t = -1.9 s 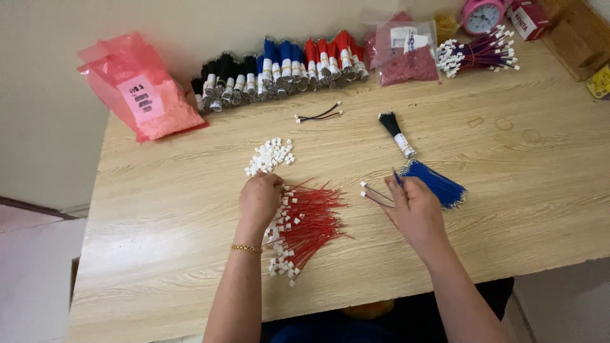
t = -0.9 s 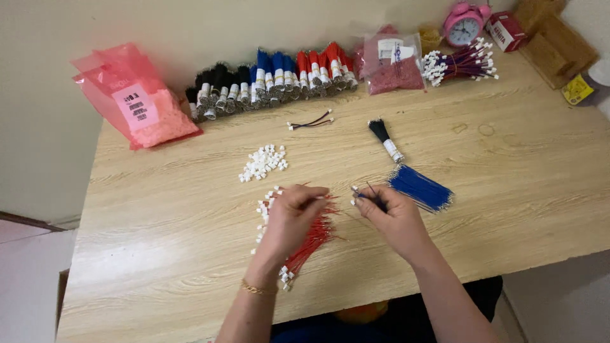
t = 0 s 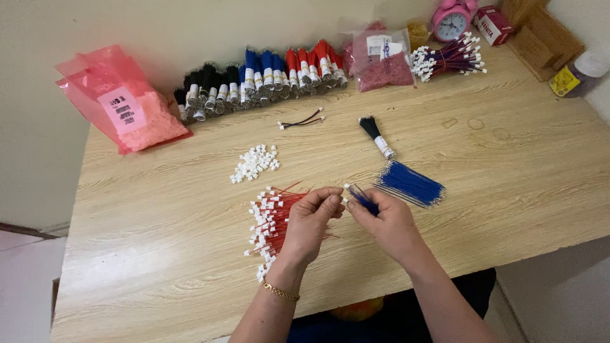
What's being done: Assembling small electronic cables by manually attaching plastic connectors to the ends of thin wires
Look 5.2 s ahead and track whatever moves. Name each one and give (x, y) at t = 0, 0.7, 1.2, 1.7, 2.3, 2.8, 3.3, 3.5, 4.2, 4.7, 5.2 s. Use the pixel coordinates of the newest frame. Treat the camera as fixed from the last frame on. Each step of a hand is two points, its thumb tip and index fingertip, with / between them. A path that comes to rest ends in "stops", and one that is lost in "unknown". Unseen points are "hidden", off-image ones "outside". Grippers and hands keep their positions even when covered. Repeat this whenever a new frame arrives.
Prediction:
red wire with white connector: (347, 205) (365, 234) (365, 242) (359, 217) (362, 229) stops
red wire with white connector: hidden hidden hidden hidden hidden (270, 184) (333, 194) (343, 196) (345, 200) (346, 201) (349, 202)
red wire with white connector: hidden hidden hidden hidden (283, 188) (284, 172) (327, 167) stops
left hand: (336, 198)/(339, 192) (330, 202)/(336, 193) (336, 203)/(338, 195) (349, 201)/(348, 193) (266, 183)/(266, 180) (264, 184)/(266, 181) (338, 196)/(337, 189) (339, 197)/(338, 194) (335, 197)/(341, 189) (336, 198)/(342, 189) (344, 199)/(348, 194)
right hand: (350, 203)/(352, 205) (348, 208)/(350, 211) (348, 208)/(353, 209) (350, 195)/(350, 204) (362, 193)/(363, 194) (355, 196)/(355, 197) (347, 200)/(349, 199) (347, 202)/(348, 201) (351, 202)/(352, 204) (352, 201)/(356, 207) (353, 200)/(358, 203)

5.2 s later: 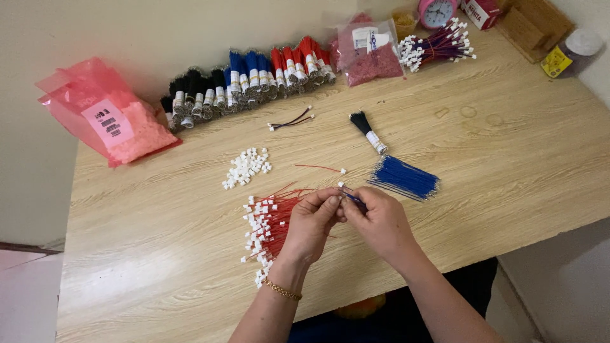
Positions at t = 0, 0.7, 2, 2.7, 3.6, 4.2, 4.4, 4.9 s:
small bunch of blue wires: (356, 201) (380, 181) (363, 197) (371, 207) (360, 203) (362, 188) (368, 179) (360, 191)
red wire with white connector: (319, 167) (318, 166) (346, 193) (354, 198) (350, 200) hidden hidden hidden
red wire with white connector: hidden hidden hidden hidden hidden hidden (267, 199) (260, 174)
left hand: (336, 199)/(340, 193) (344, 174)/(343, 171) (339, 191)/(341, 188) (334, 197)/(339, 185) (340, 200)/(342, 183) (254, 193)/(254, 190) (254, 198)/(255, 196) (253, 182)/(256, 175)
right hand: (343, 200)/(349, 202) (376, 183)/(373, 186) (348, 197)/(347, 194) (358, 208)/(354, 201) (350, 204)/(352, 207) (359, 193)/(361, 197) (364, 182)/(363, 181) (352, 193)/(348, 193)

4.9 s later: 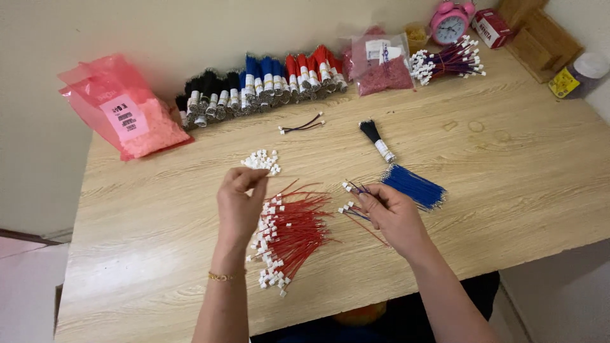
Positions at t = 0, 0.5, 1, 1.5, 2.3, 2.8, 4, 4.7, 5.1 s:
small bunch of blue wires: (370, 194) (370, 203) (376, 200) (373, 199) (370, 204) (368, 205) (368, 198) (383, 189) (372, 201)
red wire with white connector: (272, 172) (357, 198) (379, 194) (365, 201) (362, 203) (362, 204) hidden hidden hidden
red wire with white connector: hidden hidden hidden hidden hidden hidden hidden (273, 185) (339, 199)
left hand: (265, 180)/(268, 173) (350, 201)/(351, 200) (344, 196)/(345, 185) (347, 200)/(344, 187) (350, 205)/(347, 189) (348, 204)/(345, 189) (311, 188)/(313, 174) (257, 194)/(256, 188) (330, 199)/(335, 192)
right hand: (361, 195)/(357, 195) (358, 204)/(356, 206) (364, 202)/(365, 200) (366, 197)/(368, 195) (363, 208)/(364, 204) (362, 210)/(365, 207) (365, 203)/(365, 201) (377, 191)/(372, 191) (363, 196)/(359, 202)

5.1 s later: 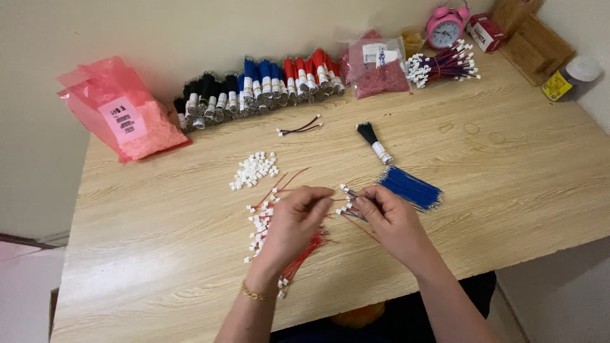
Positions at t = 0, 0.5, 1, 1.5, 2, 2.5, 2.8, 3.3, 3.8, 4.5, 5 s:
red wire with white connector: (335, 199) (376, 190) (354, 200) (353, 201) (348, 202) hidden hidden hidden hidden hidden hidden
red wire with white connector: hidden hidden hidden hidden hidden (291, 179) (291, 178) (340, 194) (351, 198) (352, 203) (353, 205)
left hand: (327, 199)/(332, 192) (345, 205)/(347, 202) (336, 196)/(343, 194) (337, 197)/(343, 194) (344, 200)/(349, 197) (277, 197)/(270, 195) (273, 194)/(267, 191) (331, 195)/(333, 189) (333, 196)/(340, 190) (344, 206)/(343, 192) (345, 209)/(343, 196)
right hand: (359, 196)/(355, 202) (356, 206)/(356, 206) (353, 204)/(354, 202) (354, 205)/(353, 205) (354, 206)/(353, 205) (365, 199)/(367, 201) (371, 194)/(369, 192) (357, 203)/(358, 204) (358, 204)/(357, 203) (356, 206)/(359, 203) (356, 207)/(357, 209)

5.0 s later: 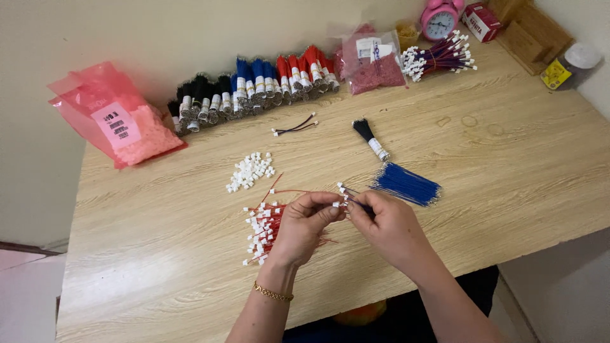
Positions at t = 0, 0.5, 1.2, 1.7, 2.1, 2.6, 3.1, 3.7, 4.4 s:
small bunch of blue wires: (362, 207) (359, 205) (351, 196) (358, 198) (362, 204) (364, 206) (361, 207) (359, 208) (353, 209)
red wire with white connector: (295, 191) (295, 191) (294, 191) (292, 176) (337, 201) (348, 204) stops
left hand: (340, 210)/(338, 197) (347, 209)/(346, 195) (267, 196)/(264, 189) (283, 186)/(281, 178) (330, 202)/(332, 192) (334, 203)/(338, 194) (334, 206)/(339, 197) (335, 206)/(340, 199) (339, 210)/(341, 201)
right hand: (351, 209)/(352, 210) (349, 207)/(352, 210) (349, 196)/(350, 195) (347, 199)/(345, 196) (350, 207)/(351, 206) (353, 207)/(353, 207) (351, 210)/(352, 210) (350, 211)/(354, 210) (341, 209)/(346, 211)

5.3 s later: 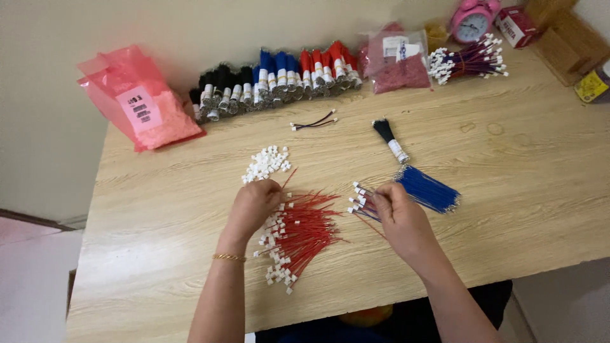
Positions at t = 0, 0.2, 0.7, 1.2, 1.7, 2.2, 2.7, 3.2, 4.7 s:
red wire with white connector: (301, 193) (292, 175) (366, 202) (364, 206) (367, 208) hidden hidden hidden hidden
bunch of red and blue cables with connectors: hidden hidden hidden hidden hidden (389, 209) (389, 209) (389, 209) (374, 199)
left hand: (282, 197)/(283, 193) (281, 186)/(282, 177) (358, 207)/(358, 191) (355, 210)/(354, 195) (361, 212)/(360, 198) (364, 209)/(370, 204) (365, 208)/(369, 197) (372, 205)/(377, 196) (366, 194)/(366, 173)
right hand: (375, 198)/(377, 196) (368, 202)/(369, 199) (372, 207)/(369, 202) (369, 212)/(370, 214) (370, 209)/(373, 212) (418, 195)/(421, 187) (410, 191)/(420, 183) (417, 182)/(425, 181) (382, 204)/(372, 202)

